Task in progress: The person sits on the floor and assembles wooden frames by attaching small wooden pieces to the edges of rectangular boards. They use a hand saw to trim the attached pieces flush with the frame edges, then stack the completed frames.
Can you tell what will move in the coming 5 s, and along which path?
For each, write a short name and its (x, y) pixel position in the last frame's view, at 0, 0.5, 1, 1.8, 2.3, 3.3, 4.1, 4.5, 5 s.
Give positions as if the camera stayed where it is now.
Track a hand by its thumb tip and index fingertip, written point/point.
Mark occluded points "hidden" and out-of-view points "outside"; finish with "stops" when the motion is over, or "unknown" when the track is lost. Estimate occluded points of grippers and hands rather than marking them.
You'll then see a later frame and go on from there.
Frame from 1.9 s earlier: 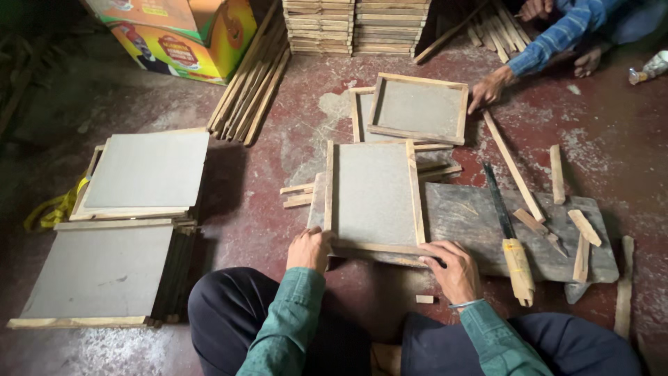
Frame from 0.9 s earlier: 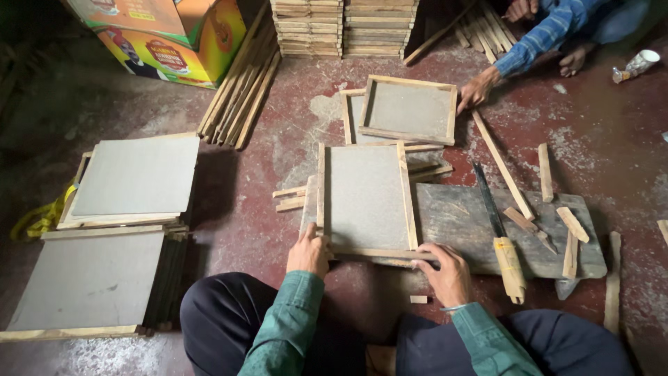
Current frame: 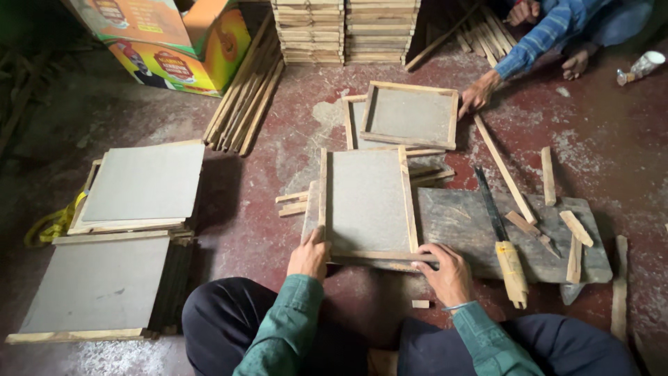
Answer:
hand saw with wooden handle: (501, 236) (501, 236) (501, 236) (501, 236) (500, 245) (413, 264) (412, 274) (420, 274) (419, 273)
left hand: (324, 252)/(328, 249) (319, 255)/(325, 250) (320, 260)/(327, 252) (393, 286)/(397, 249) (392, 289)/(392, 245) (393, 285)/(393, 251) (396, 283)/(393, 246) (394, 306)/(393, 257) (397, 265)/(398, 259)
right hand: (413, 265)/(421, 251) (412, 262)/(417, 246) (411, 260)/(412, 247) (430, 252)/(431, 239) (494, 231)/(501, 228) (411, 280)/(419, 281) (413, 285)/(418, 288) (419, 286)/(424, 290) (421, 292)/(432, 269)

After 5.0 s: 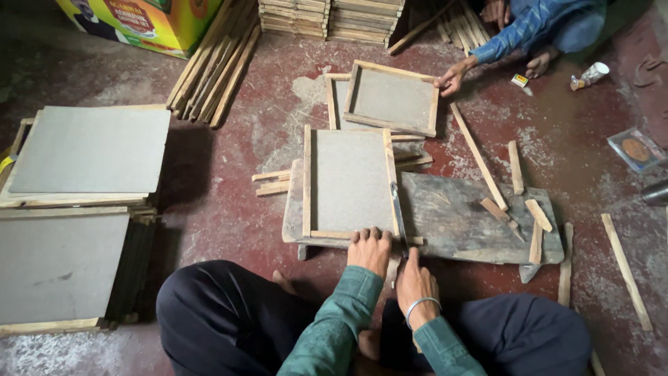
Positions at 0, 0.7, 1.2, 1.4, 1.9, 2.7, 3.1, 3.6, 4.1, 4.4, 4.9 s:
hand saw with wooden handle: (405, 251) (401, 248) (400, 245) (405, 289) (469, 273) (449, 242) (415, 218) (417, 225) (406, 216) stops
thin wooden strip: (366, 237) (367, 236) (367, 234) (367, 238) (370, 236) (388, 201) (376, 204) (374, 208) stops
left hand: (383, 243)/(384, 237) (380, 238)/(382, 232) (382, 238)/(382, 234) (380, 238)/(383, 234) (380, 245)/(384, 235) (399, 206)/(398, 197) (389, 205)/(389, 198) (379, 217)/(381, 200) (386, 210)/(378, 201) stops
right hand: (404, 269)/(415, 247) (407, 265)/(409, 251) (403, 266)/(404, 263) (408, 312)/(413, 290) (454, 269)/(450, 272) (418, 250)/(427, 246) (395, 233)/(402, 228) (417, 243)/(420, 239) (406, 236)/(412, 232) stops

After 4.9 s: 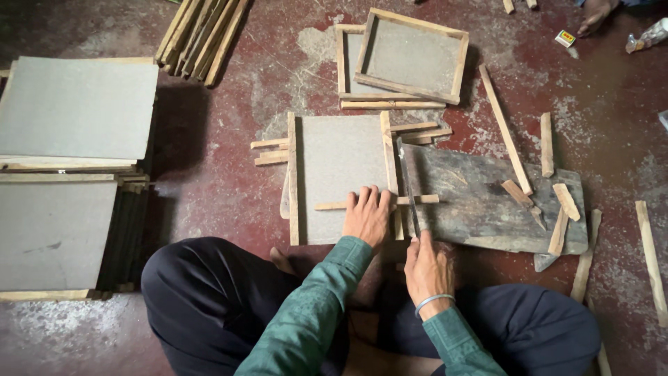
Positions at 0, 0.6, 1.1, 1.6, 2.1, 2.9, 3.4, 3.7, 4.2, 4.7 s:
hand saw with wooden handle: (415, 219) (414, 224) (412, 220) (412, 235) (427, 236) (416, 222) (415, 220) (415, 231) (416, 210) (414, 207)
right hand: (413, 239)/(420, 230) (411, 244)/(419, 237) (411, 249)/(420, 245) (406, 240)/(414, 233) (410, 260)/(427, 248) (410, 241)/(419, 245) (408, 236)/(418, 238) (408, 238)/(415, 243) (410, 232)/(417, 237) (410, 229)/(419, 230)

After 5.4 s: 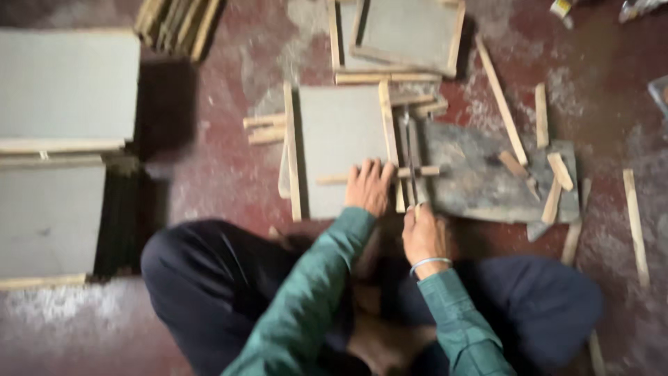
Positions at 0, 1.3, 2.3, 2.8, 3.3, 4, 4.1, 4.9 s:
hand saw with wooden handle: (413, 188) (411, 211) (414, 199) (420, 236) (410, 180) (413, 225) (406, 211) (407, 193)
thin wooden strip: (379, 175) (375, 175) (379, 185) (381, 190) (375, 172) (374, 177) stops
right hand: (410, 219)/(416, 226) (407, 215)/(419, 206) (408, 218)/(415, 209) (409, 229)/(417, 222) (403, 217)/(407, 217) (404, 241)/(408, 248) (403, 221)/(409, 227) (400, 215)/(406, 217)

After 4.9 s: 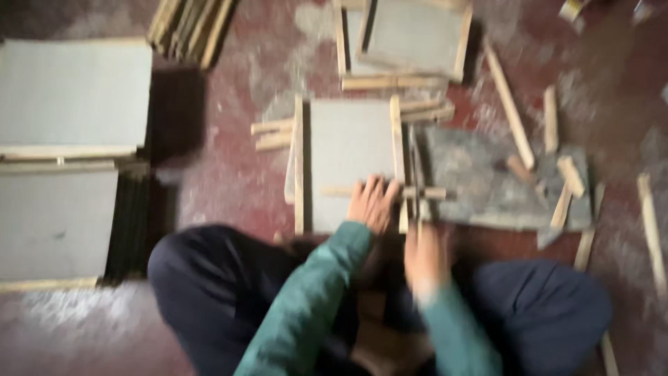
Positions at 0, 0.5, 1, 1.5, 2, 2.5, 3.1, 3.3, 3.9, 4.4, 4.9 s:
hand saw with wooden handle: (417, 205) (422, 198) (422, 237) (421, 201) (422, 193) (418, 247) (414, 198) (419, 241) (419, 218) (421, 238) (415, 243)
grey board with two wooden side rails: (350, 165) (350, 165) (350, 165) (350, 165) (350, 165) (350, 165) (350, 165) (350, 165) (350, 165) (355, 175) (357, 181)
left hand: (389, 205)/(395, 185) (392, 205)/(398, 187) (389, 204)/(398, 179) (391, 209)/(399, 189) (391, 208)/(400, 185) (387, 202)/(393, 182) (384, 216)/(391, 193) (384, 210)/(391, 185) (387, 210)/(386, 188) (393, 203)/(382, 190) (385, 212)/(382, 195)
right hand: (410, 227)/(416, 228) (416, 221)/(422, 225) (412, 230)/(425, 220) (414, 222)/(419, 219) (411, 225)/(419, 218) (406, 241)/(413, 231) (409, 225)/(413, 232) (411, 241)/(418, 231) (419, 243)/(427, 241) (420, 251)/(426, 251) (408, 268)/(415, 269)

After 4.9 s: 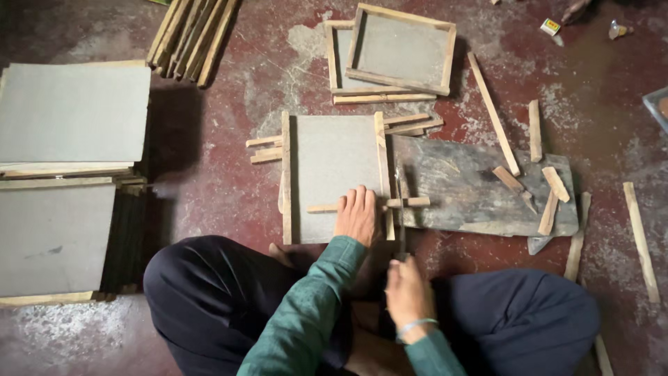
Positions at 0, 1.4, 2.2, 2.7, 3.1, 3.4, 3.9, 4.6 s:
hand saw with wooden handle: (403, 242) (404, 229) (402, 195) (403, 228) (402, 191) (403, 200) (406, 221) (403, 192)
thin wooden strip: (368, 205) (370, 201) (370, 195) (372, 202) (372, 189) stops
grey board with two wooden side rails: (336, 178) (335, 162) stops
left hand: (373, 213)/(369, 196) (372, 199)/(373, 177) (371, 204)/(372, 187) (370, 199)/(371, 181) (370, 203)/(372, 184) (372, 209)/(373, 192) (369, 193)/(370, 177) (371, 204)/(372, 184)
right hand: (396, 267)/(404, 268) (398, 241)/(403, 236) (402, 222)/(408, 220) (395, 223)/(403, 223) (400, 221)/(405, 229) (398, 223)/(404, 228) (403, 227)/(422, 213) (398, 222)/(401, 229)

